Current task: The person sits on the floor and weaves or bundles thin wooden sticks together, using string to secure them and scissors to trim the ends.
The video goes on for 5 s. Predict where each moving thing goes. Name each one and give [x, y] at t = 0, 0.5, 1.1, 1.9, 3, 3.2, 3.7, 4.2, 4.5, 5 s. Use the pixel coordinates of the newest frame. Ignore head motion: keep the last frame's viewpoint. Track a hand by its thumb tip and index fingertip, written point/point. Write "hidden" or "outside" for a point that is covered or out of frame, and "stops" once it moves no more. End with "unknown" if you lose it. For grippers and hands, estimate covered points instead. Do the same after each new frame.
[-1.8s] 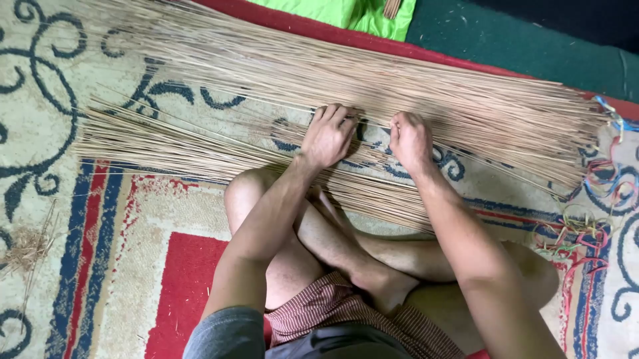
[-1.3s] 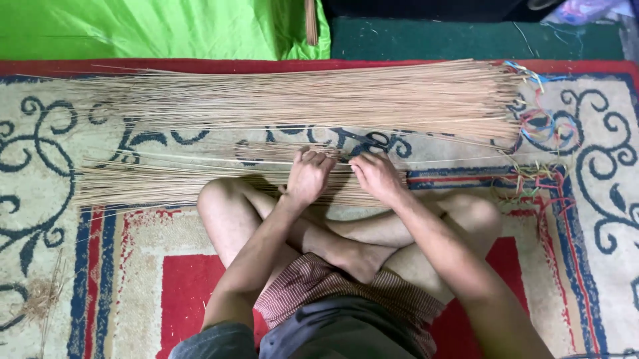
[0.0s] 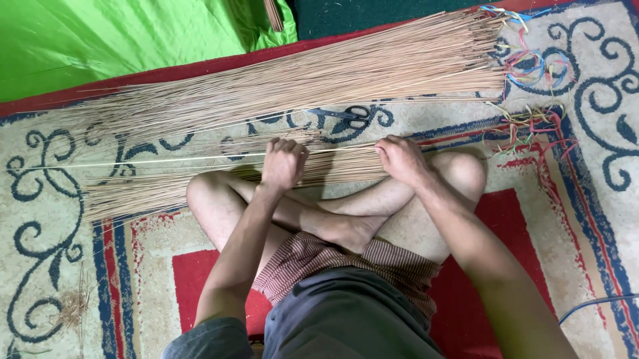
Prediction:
few long thin wooden sticks: [215, 157] [196, 164] [214, 164] [218, 161] [208, 170] [210, 169] [212, 168] stops
left hand: [305, 154]/[302, 152] [320, 153]/[322, 154] [302, 157]/[300, 156] [302, 158]/[298, 159] [306, 164]/[304, 163] [305, 165]/[302, 166] [308, 157]/[308, 159] stops
right hand: [380, 149]/[377, 150] [378, 151]/[375, 149] [390, 151]/[391, 153] [388, 157]/[388, 158] [393, 144]/[390, 135] [393, 144]/[390, 135] [400, 137]/[403, 126] [409, 132]/[408, 122] stops

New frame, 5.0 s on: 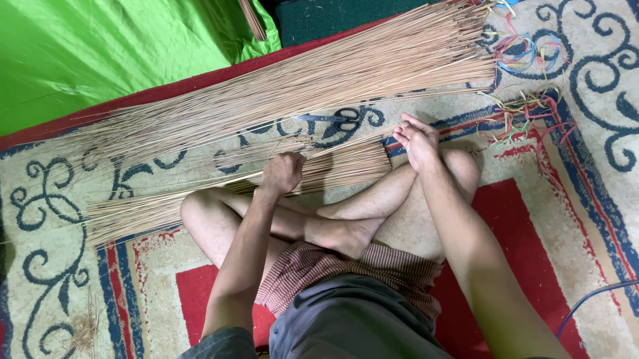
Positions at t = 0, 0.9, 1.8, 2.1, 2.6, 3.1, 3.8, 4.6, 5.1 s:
few long thin wooden sticks: [212, 184] [220, 182] [222, 182] [222, 183] [222, 187] [222, 182] stops
right hand: [403, 125]/[404, 114] [408, 119]/[411, 113] [409, 119]/[411, 113] [408, 119]/[411, 113] [409, 118]/[411, 113] [408, 119]/[411, 113] [408, 119]/[410, 113] [408, 118]/[411, 112] [398, 116]/[408, 100]

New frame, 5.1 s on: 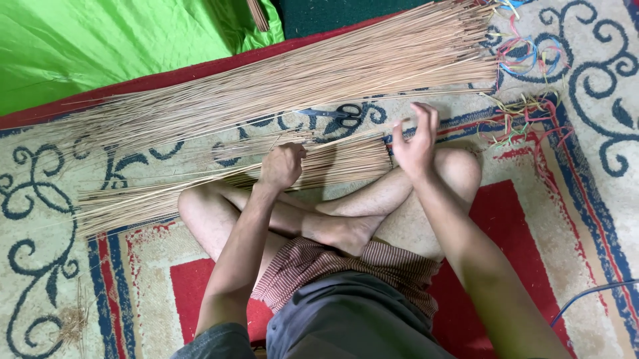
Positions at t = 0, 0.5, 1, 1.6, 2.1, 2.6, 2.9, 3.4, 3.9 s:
few long thin wooden sticks: [222, 173] [249, 167] [272, 163] [302, 157] [363, 146] [365, 149] [366, 152] [411, 140] [424, 141]
left hand: [300, 155]/[303, 159] [319, 160]/[320, 161] [324, 159]/[323, 160] [321, 156]/[319, 158] [310, 155]/[310, 158] [312, 159]/[312, 161] [329, 162]/[328, 164] [319, 159]/[319, 161] [315, 161]/[313, 165]
right hand: [398, 117]/[409, 102] [345, 156]/[344, 158] [343, 157]/[340, 158] [345, 158]/[344, 159] [356, 154]/[355, 155] [366, 156]/[361, 156] [348, 161]/[343, 162] [360, 156]/[355, 158] [370, 154]/[368, 157]

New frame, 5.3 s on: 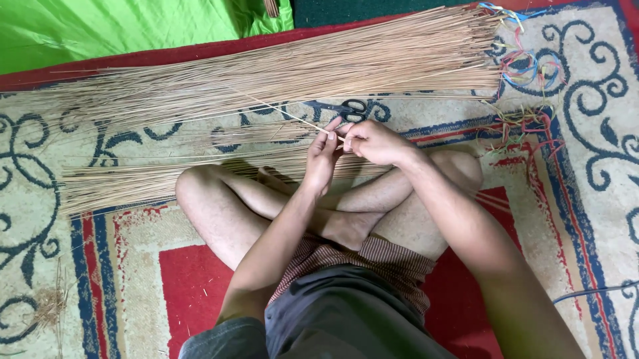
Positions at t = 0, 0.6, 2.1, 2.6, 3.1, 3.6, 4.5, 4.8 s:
few long thin wooden sticks: [424, 177] [398, 220] [366, 195] [368, 197] [368, 199] [387, 224] [381, 222] [382, 219]
black-handled scissors: [340, 109] [340, 109] [328, 128] [334, 129] [339, 129] [349, 129] [368, 95] [366, 107]
left hand: [333, 134]/[340, 117] [301, 152]/[305, 144] [327, 148]/[333, 142] [329, 148]/[336, 143] [331, 149]/[338, 145] [329, 151]/[336, 143] [318, 148]/[325, 143] [318, 146]/[325, 141]
right hand: [350, 144]/[353, 155] [358, 128]/[361, 132] [332, 141]/[355, 124] [337, 140]/[355, 119] [347, 138]/[360, 118] [353, 137]/[367, 126] [370, 110]/[376, 105] [375, 127]/[379, 118]

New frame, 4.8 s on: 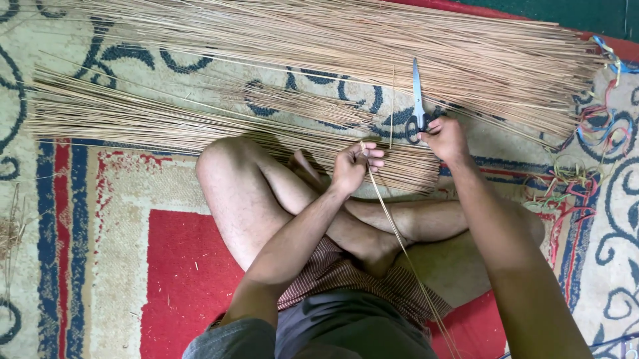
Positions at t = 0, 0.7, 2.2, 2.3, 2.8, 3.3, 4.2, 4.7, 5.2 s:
few long thin wooden sticks: [409, 261] [457, 236] [371, 155] [366, 154] [307, 141] [266, 126] [259, 117] [253, 110] [251, 111]
black-handled scissors: [418, 108] [404, 110] stops
left hand: [366, 149]/[374, 145] [313, 122]/[319, 111] [336, 151]/[336, 150] [330, 147]/[328, 144] [345, 156]/[345, 153] [315, 135]/[309, 132] [320, 135]/[316, 133] [324, 134]/[321, 132] [315, 135]/[314, 130]
right hand: [419, 138]/[428, 128] [393, 183]/[389, 196] [427, 179]/[422, 173] [430, 176]/[424, 173] [414, 177]/[407, 173] [425, 175]/[419, 176] [422, 161]/[421, 156] [415, 159]/[416, 152] [414, 161]/[416, 156]

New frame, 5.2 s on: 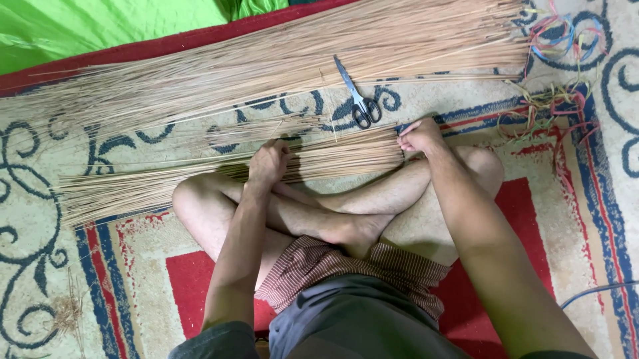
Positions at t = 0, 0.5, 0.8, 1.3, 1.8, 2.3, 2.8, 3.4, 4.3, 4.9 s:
black-handled scissors: [358, 99] [358, 99] [358, 99] [358, 99] [358, 99] [358, 99] [358, 99] [339, 128] [272, 142] [272, 142]
short stick offcut: [327, 106] [327, 106] [327, 106] [327, 106] [327, 106] hidden hidden hidden [318, 125] [326, 107]
left hand: [288, 157]/[286, 154] [287, 155]/[282, 152] [282, 151]/[278, 144] [284, 157]/[278, 148] [273, 168]/[266, 159] [334, 179]/[324, 168] [367, 189]/[366, 170] [304, 168]/[305, 157] [286, 159]/[284, 153] [271, 156]/[272, 155]
right hand: [401, 141]/[400, 136] [401, 138]/[400, 134] [406, 129]/[402, 124] [400, 136]/[397, 123] [384, 160]/[396, 157] [372, 200]/[387, 189] [380, 209]/[401, 199] [326, 176]/[336, 161] [301, 141]/[308, 137] [321, 138]/[327, 132]

